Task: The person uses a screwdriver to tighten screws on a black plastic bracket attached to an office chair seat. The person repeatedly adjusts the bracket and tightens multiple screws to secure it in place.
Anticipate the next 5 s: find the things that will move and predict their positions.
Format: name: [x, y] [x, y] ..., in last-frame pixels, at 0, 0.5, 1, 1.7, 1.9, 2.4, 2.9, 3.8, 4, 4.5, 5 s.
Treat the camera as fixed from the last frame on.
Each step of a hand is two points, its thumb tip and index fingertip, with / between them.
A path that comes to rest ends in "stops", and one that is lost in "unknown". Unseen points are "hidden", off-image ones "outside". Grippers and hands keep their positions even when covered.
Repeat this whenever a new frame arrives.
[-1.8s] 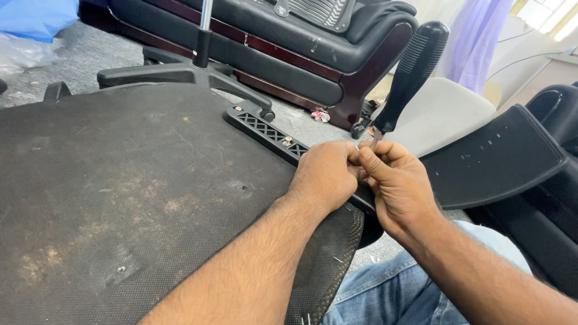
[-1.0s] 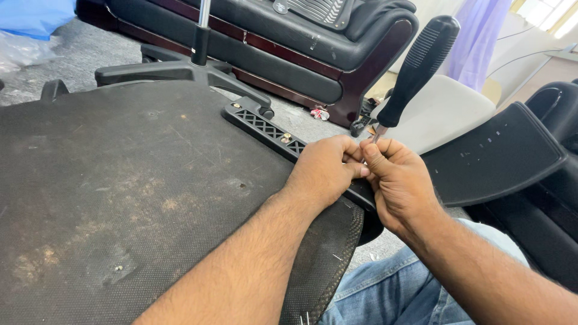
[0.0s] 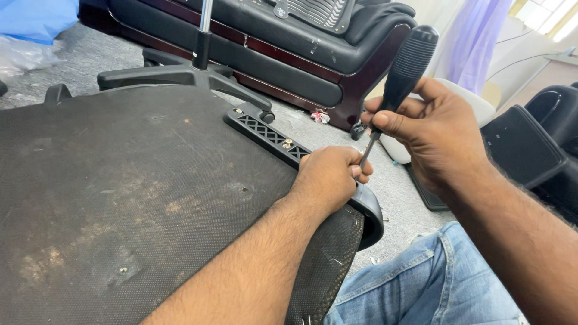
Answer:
black-handled screwdriver: [396, 92] [408, 93] [401, 93] [380, 90] [385, 90] [393, 91] [390, 93] [389, 89] [393, 88] [395, 86] [403, 94]
left hand: [358, 166]/[366, 174] [370, 167]/[366, 167] [370, 166]/[367, 167] [362, 160]/[366, 170] stops
right hand: [380, 114]/[386, 86] [373, 107]/[387, 78] [394, 110]/[405, 73] [389, 109]/[389, 75] [388, 112]/[374, 88] [375, 123]/[376, 101] [374, 121]/[382, 105] [379, 120]/[379, 86] [382, 113]/[383, 83] [378, 113]/[390, 72] [379, 117]/[432, 22]

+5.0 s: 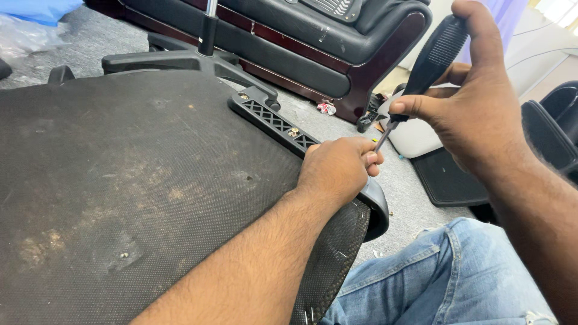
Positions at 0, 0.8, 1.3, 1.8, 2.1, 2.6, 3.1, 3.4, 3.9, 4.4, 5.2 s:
black-handled screwdriver: [419, 83] [414, 89] [412, 85] [409, 92] [412, 92] [423, 83] [415, 89] [426, 94] [461, 40] [319, 48] [222, 48]
worn black chair seat: [150, 192] [150, 192] [150, 192] [150, 192] [150, 192] [150, 192] [150, 192] [150, 192] [150, 192] [150, 192] [187, 199]
black plastic lattice bracket: [296, 139] [296, 138] [294, 138] [296, 139] [295, 139] [293, 135] [294, 136] [293, 137] [312, 143] [312, 143] [344, 164]
left hand: [374, 151]/[377, 165] [364, 160]/[370, 173] [362, 156]/[368, 172] [367, 163]/[370, 171] [360, 165]/[366, 176] [368, 159]/[371, 168] [362, 161]/[368, 173] [364, 163]/[369, 172] [323, 111]/[323, 98] [298, 116]/[301, 113] [274, 132]/[282, 130]
right hand: [392, 106]/[455, 4] [395, 106]/[443, 27] [409, 103]/[441, 13] [388, 117]/[432, 28] [390, 117]/[441, 34] [416, 102]/[453, 10] [402, 106]/[443, 22] [406, 109]/[464, 27] [444, 46]/outside [330, 87]/[356, 44] [363, 252]/[356, 208]

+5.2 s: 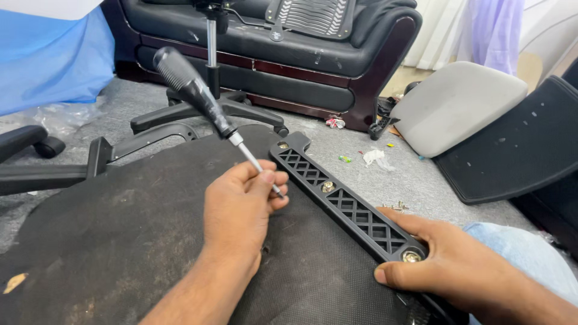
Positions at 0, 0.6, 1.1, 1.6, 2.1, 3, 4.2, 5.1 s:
black-handled screwdriver: [210, 110] [268, 97] [290, 96] [310, 98] [321, 102] [309, 83] [316, 100] [335, 97]
left hand: [270, 171]/[278, 167] [306, 156]/[309, 146] [322, 156]/[328, 141] [329, 164]/[337, 149] [331, 167]/[339, 167] [328, 175]/[325, 162] [322, 183]/[320, 176] [318, 182]/[318, 176]
right hand: [376, 274]/[368, 226] [364, 255]/[366, 216] [339, 149]/[328, 144] [344, 151]/[335, 149] [330, 152]/[317, 150] [320, 134]/[309, 138] [316, 156]/[317, 152] [319, 153]/[323, 148]

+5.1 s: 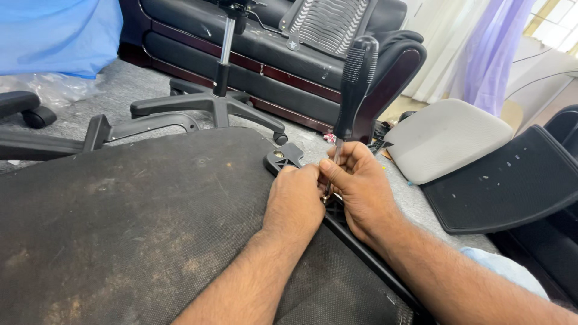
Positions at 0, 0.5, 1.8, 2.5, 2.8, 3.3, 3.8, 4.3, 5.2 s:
black-handled screwdriver: [349, 108] [350, 106] [347, 104] [348, 103] [350, 103] [350, 103] [345, 104] [334, 112] [345, 111]
left hand: [317, 190]/[317, 184] [338, 184]/[330, 178] [336, 176]/[332, 176] [341, 177]/[336, 178] [337, 177]/[336, 177] [337, 174]/[335, 172] [334, 174]/[333, 177] [338, 190]/[328, 184] [351, 184]/[336, 177]
right hand: [324, 161]/[328, 157] [329, 162]/[334, 159] [323, 126]/[327, 112] [340, 120]/[341, 104] [328, 122]/[333, 105] [330, 128]/[337, 104] [346, 116]/[330, 99] [320, 140]/[327, 112] [326, 134]/[333, 111]

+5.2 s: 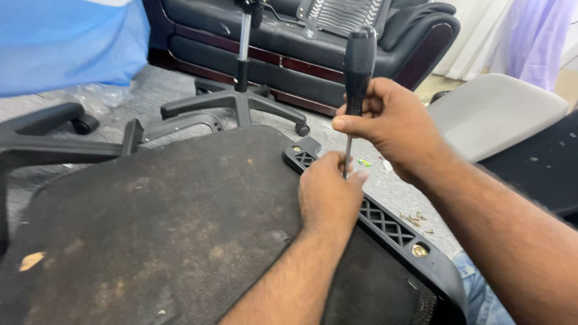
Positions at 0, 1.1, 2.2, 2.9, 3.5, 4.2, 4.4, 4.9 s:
black-handled screwdriver: [355, 97] [353, 89] [341, 86] stops
left hand: [364, 172]/[349, 165] [346, 151]/[352, 153] [342, 146]/[347, 146] [346, 153]/[348, 157] [342, 152]/[352, 152] [348, 153]/[356, 153] [345, 154]/[355, 153] [345, 153]/[345, 141]
right hand: [336, 122]/[343, 98] [329, 119]/[335, 92] [326, 118]/[329, 94] [332, 107]/[333, 79] [345, 95]/[350, 2] [328, 91]/[339, 9] [337, 90]/[340, 14] [328, 90]/[332, 10]

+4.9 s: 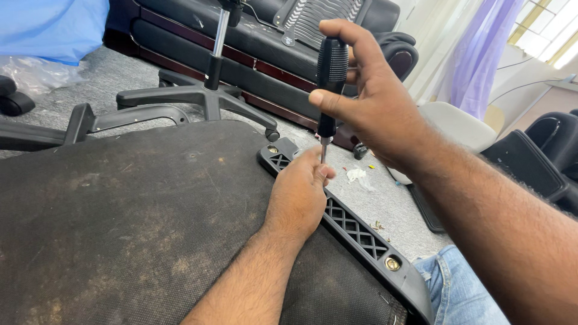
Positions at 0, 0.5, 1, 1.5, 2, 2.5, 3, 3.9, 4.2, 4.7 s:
black-handled screwdriver: [330, 101] [332, 101] [337, 100] [341, 106] [343, 106] [337, 111] stops
left hand: [323, 166]/[323, 154] [323, 164]/[324, 159] [323, 164]/[323, 156] [331, 167]/[323, 168] [332, 172]/[326, 167] [331, 174]/[322, 169] [325, 173]/[322, 173] [329, 172]/[326, 169] stops
right hand: [315, 102]/[325, 25] [310, 104]/[335, 25] [325, 95]/[345, 24] [338, 93]/[361, 30] [338, 95]/[363, 36] [322, 114]/[346, 46] [324, 106]/[342, 38] [330, 92]/[342, 33] [328, 91]/[345, 37] [326, 92]/[344, 38]

